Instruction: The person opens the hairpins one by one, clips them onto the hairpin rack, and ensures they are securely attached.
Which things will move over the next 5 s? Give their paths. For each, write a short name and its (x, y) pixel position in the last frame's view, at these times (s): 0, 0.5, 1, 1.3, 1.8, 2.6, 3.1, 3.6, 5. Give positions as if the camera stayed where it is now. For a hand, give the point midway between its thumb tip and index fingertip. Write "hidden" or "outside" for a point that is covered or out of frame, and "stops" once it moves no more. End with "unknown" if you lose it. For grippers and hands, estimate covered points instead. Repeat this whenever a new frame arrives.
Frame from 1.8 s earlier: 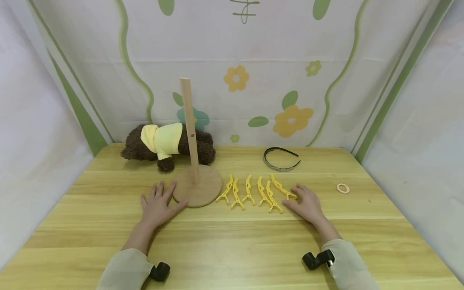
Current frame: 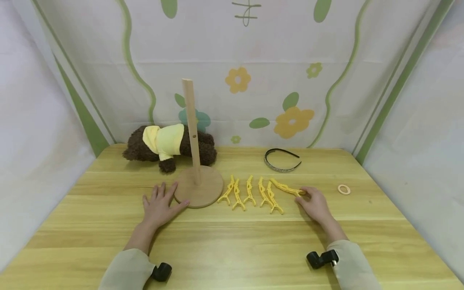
yellow alligator hair clip: (285, 188) (290, 184) (280, 176) (269, 176) (246, 176) (218, 179) (202, 179) stops
right hand: (300, 194) (304, 188) (295, 182) (283, 179) (260, 178) (231, 178) (215, 179) (211, 177) (257, 180)

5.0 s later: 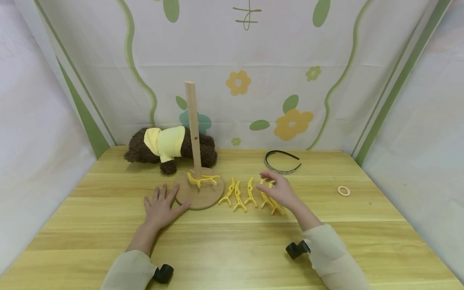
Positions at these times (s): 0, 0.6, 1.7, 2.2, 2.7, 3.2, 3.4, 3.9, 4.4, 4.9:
yellow alligator hair clip: (275, 205) (275, 205) (274, 195) (274, 194) (278, 193) (281, 192) (281, 190) (283, 177) (265, 170) (241, 170)
right hand: (258, 181) (280, 199) (288, 203) (284, 206) (290, 203) (293, 200) (294, 197) (297, 183) (278, 174) (254, 173)

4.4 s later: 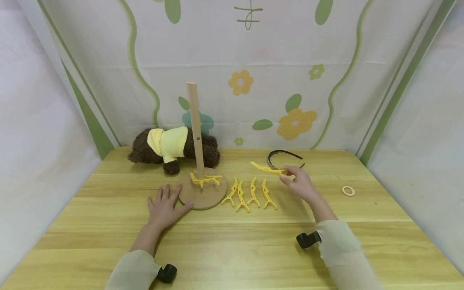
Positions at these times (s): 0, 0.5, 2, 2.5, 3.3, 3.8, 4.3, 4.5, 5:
yellow alligator hair clip: (268, 170) (243, 170) (201, 174) stops
right hand: (281, 174) (257, 173) (214, 174) (213, 173) (232, 171) (264, 181) (275, 195) (273, 202) (276, 203)

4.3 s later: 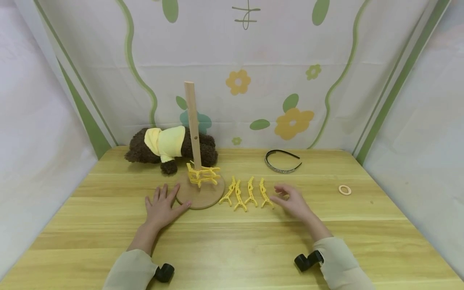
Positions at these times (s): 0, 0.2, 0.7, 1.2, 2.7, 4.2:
yellow alligator hair clip: (264, 193) (264, 193) (265, 192) (266, 191) (272, 189) (256, 166)
right hand: (272, 194) (270, 201) (274, 202) (277, 199) (282, 197) (269, 169)

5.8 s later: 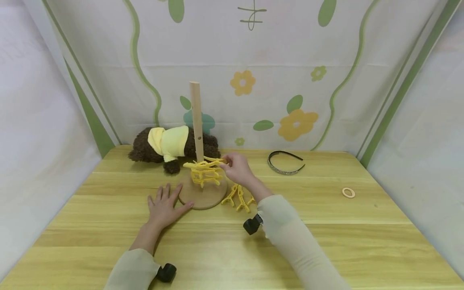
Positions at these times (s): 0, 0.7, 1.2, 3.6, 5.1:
yellow alligator hair clip: (252, 201) hidden hidden (256, 190) (266, 182)
right hand: (219, 163) (214, 163) (217, 161) (269, 198) (277, 187)

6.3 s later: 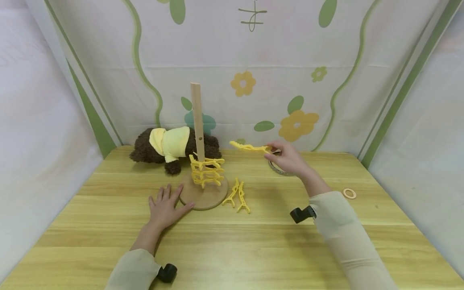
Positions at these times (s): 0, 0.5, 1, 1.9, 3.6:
yellow alligator hair clip: (249, 147) (228, 151) (206, 153) stops
right hand: (264, 151) (243, 152) (222, 153) (214, 150) (249, 193)

